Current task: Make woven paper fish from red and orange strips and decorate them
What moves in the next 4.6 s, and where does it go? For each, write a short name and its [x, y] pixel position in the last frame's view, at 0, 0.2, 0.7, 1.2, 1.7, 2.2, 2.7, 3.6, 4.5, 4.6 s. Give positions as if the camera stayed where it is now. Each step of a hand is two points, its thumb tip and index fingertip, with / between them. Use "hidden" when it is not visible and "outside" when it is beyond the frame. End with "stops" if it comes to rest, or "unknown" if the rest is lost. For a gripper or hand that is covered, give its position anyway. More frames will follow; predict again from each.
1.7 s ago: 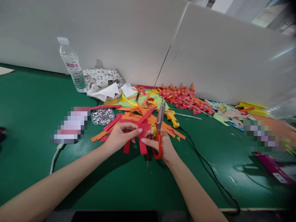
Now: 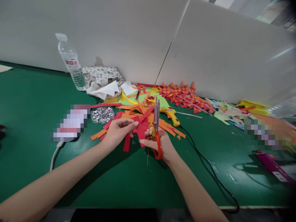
scissors with red and yellow handles: [156, 131] [156, 131] [157, 131] [161, 128] [163, 127] stops
red paper strip: [140, 132] [140, 132] [140, 131] [139, 126] [138, 124] stops
left hand: [141, 123]/[137, 124] [141, 123]/[137, 125] [139, 121]/[136, 125] [135, 117]/[132, 121] [135, 117]/[131, 122] [134, 115]/[132, 120] [143, 128]/[139, 131] [133, 114]/[131, 115] [145, 136]/[144, 141] [144, 136]/[144, 141]
right hand: [141, 141]/[152, 134] [141, 141]/[152, 133] [141, 140]/[152, 133] [145, 135]/[155, 129] [148, 131]/[157, 128] [148, 131]/[157, 128] [147, 132]/[156, 128] [147, 132]/[157, 127] [145, 134]/[154, 129] [145, 134]/[154, 129]

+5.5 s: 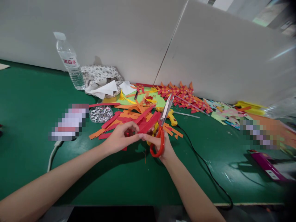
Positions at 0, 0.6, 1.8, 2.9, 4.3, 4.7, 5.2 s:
scissors with red and yellow handles: [160, 127] [174, 126] [169, 124] [161, 127] [159, 127] [157, 127] [147, 132]
red paper strip: [150, 123] [149, 127] [141, 125] [135, 122] [136, 120] [129, 112] [122, 108]
left hand: [143, 134]/[140, 132] [140, 132]/[139, 130] [133, 116]/[131, 113] [140, 129]/[134, 123] [143, 131]/[135, 122] [137, 123]/[129, 117] [131, 118]/[126, 113]
right hand: [143, 135]/[151, 130] [156, 124]/[165, 123] [153, 125]/[162, 125] [145, 130]/[153, 129] [142, 132]/[152, 129] [146, 127]/[155, 127] [142, 132]/[150, 126]

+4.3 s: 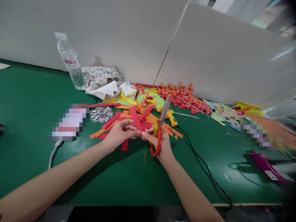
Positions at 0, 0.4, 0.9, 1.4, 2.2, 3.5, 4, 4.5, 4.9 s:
scissors with red and yellow handles: [160, 128] [157, 128] [147, 133] stops
red paper strip: [136, 120] [130, 113] [123, 108] [124, 109] [125, 110] [125, 111] stops
left hand: [143, 132]/[135, 123] [138, 123]/[130, 117] [131, 118]/[126, 114] [133, 119]/[129, 114] [133, 119]/[127, 115] [134, 119]/[130, 116] [130, 114]/[127, 114] [132, 114]/[127, 117] [132, 116]/[128, 117]
right hand: [143, 132]/[152, 130] [146, 128]/[155, 128] [142, 133]/[150, 127] [142, 132]/[150, 126] [141, 135]/[148, 130] [140, 135]/[148, 135] [140, 134]/[149, 136] [139, 135]/[146, 134] [139, 137]/[147, 133]

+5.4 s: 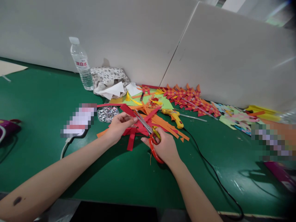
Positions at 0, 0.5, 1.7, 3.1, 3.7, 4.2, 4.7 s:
red paper strip: [133, 115] [134, 116] [135, 117] [138, 122] stops

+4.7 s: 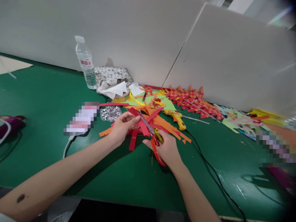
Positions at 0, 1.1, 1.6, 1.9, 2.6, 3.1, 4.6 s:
scissors with red and yellow handles: [154, 135] [155, 135] [154, 135] [155, 135] [163, 133] [160, 134] hidden
left hand: [141, 116]/[136, 119] [144, 120]/[139, 121] [144, 120]/[139, 121] [144, 120]/[139, 121] [146, 123]/[139, 122] [144, 121]/[139, 121] [144, 130]/[147, 125]
right hand: [146, 139]/[158, 140] [149, 138]/[156, 136] [147, 139]/[154, 136] [146, 139]/[156, 140] [151, 135]/[163, 139] [147, 138]/[155, 136] unknown

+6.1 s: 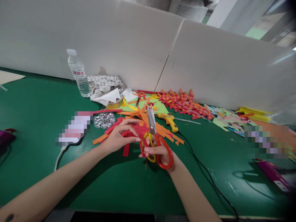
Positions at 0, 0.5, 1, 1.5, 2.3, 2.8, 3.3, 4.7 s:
scissors with red and yellow handles: [154, 138] [161, 134] [162, 133] [171, 132] [170, 132] [170, 131] [170, 131] [177, 132]
red paper strip: [140, 136] [142, 136] [150, 133] [152, 133] [153, 133] [153, 133] [152, 133] [150, 135]
left hand: [141, 138]/[138, 137] [140, 133]/[135, 131] [146, 139]/[140, 137] [144, 139]/[138, 133] [144, 138]/[137, 133] [143, 142]/[137, 133] [144, 139]/[137, 134] [140, 140]/[141, 137]
right hand: [146, 147]/[149, 142] [151, 134]/[153, 135] [145, 136]/[149, 132] [151, 133]/[155, 131] [151, 133]/[157, 131] [151, 132]/[159, 133] [151, 133]/[157, 131] [162, 127]/[169, 130]

